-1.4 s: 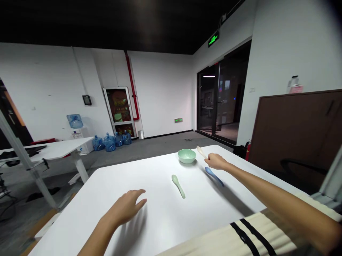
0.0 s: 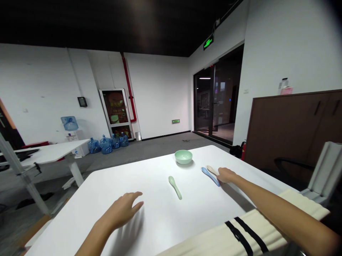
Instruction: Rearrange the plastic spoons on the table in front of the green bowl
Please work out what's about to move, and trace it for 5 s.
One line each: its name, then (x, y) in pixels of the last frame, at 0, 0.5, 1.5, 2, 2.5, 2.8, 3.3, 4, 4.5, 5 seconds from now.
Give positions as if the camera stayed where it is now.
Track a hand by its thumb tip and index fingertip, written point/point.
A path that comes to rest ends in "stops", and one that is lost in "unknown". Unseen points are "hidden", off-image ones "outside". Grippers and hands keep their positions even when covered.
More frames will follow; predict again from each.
blue plastic spoon: (211, 176) (211, 176) (197, 177) (198, 180) stops
right hand: (219, 179)/(220, 176) (210, 175)/(211, 173) (201, 180)/(204, 182) (201, 185)/(203, 183) (197, 178)/(203, 180) (192, 167)/(197, 165) (191, 177)/(190, 162) (192, 176)/(192, 164) (206, 162)/(210, 159) (213, 176)/(219, 173)

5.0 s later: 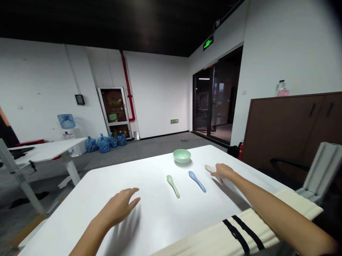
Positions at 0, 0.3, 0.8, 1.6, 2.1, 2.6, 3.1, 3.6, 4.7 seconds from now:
beige plastic spoon: (211, 171) (211, 171) (211, 171) (209, 170) (203, 162) (191, 152) (183, 151) (181, 157) (184, 160)
right hand: (212, 175)/(217, 172) (215, 178)/(217, 173) (219, 179)/(217, 175) (217, 177)/(216, 175) (208, 169)/(210, 170) (196, 158)/(199, 159) (188, 156)/(189, 156) (182, 157)/(185, 156) (192, 166)/(193, 161)

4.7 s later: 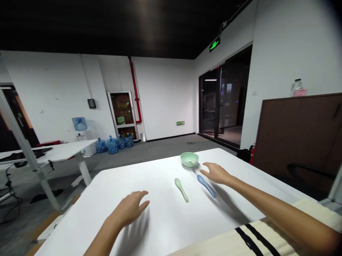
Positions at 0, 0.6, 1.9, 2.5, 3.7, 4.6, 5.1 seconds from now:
beige plastic spoon: (192, 163) (192, 163) hidden (200, 156) (213, 173) (182, 185) (180, 185)
right hand: (201, 170)/(202, 165) (203, 173)/(204, 166) (189, 161)/(192, 159) (205, 165)/(209, 168) (216, 181)/(220, 184) (192, 193)/(194, 197) (188, 187)/(193, 191)

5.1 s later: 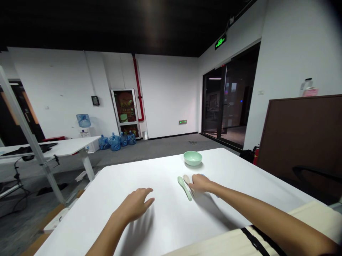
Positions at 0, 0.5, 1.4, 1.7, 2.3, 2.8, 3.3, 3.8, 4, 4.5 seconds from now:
green plastic spoon: (184, 188) (196, 184) (221, 175) stops

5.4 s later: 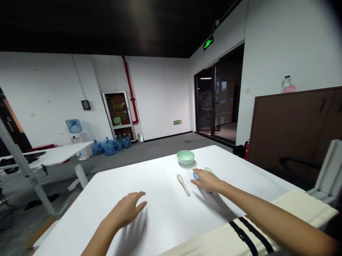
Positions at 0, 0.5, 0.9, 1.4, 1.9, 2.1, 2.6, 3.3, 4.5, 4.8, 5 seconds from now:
beige plastic spoon: (184, 185) (184, 185) (182, 183) (179, 164) (186, 157) (186, 159) stops
right hand: (193, 180)/(193, 170) (190, 175)/(192, 171) (183, 185)/(190, 187) (184, 168)/(187, 171) (188, 157)/(191, 158) (188, 158)/(191, 159) (186, 158)/(190, 160) (192, 171)/(194, 167) (193, 174)/(195, 170) stops

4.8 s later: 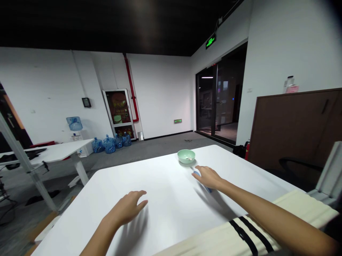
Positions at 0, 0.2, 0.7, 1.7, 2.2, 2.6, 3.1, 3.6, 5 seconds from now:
beige plastic spoon: (190, 159) (190, 159) (190, 159) (190, 159) (186, 157) (187, 158) (186, 158) (192, 163) (187, 171)
right hand: (193, 173)/(195, 170) (193, 172)/(195, 169) (189, 158)/(193, 157) (184, 158)/(188, 158) (186, 159)/(189, 160) (190, 159)/(191, 160) (190, 157)/(191, 159) (196, 161)/(198, 166) (193, 170)/(194, 175)

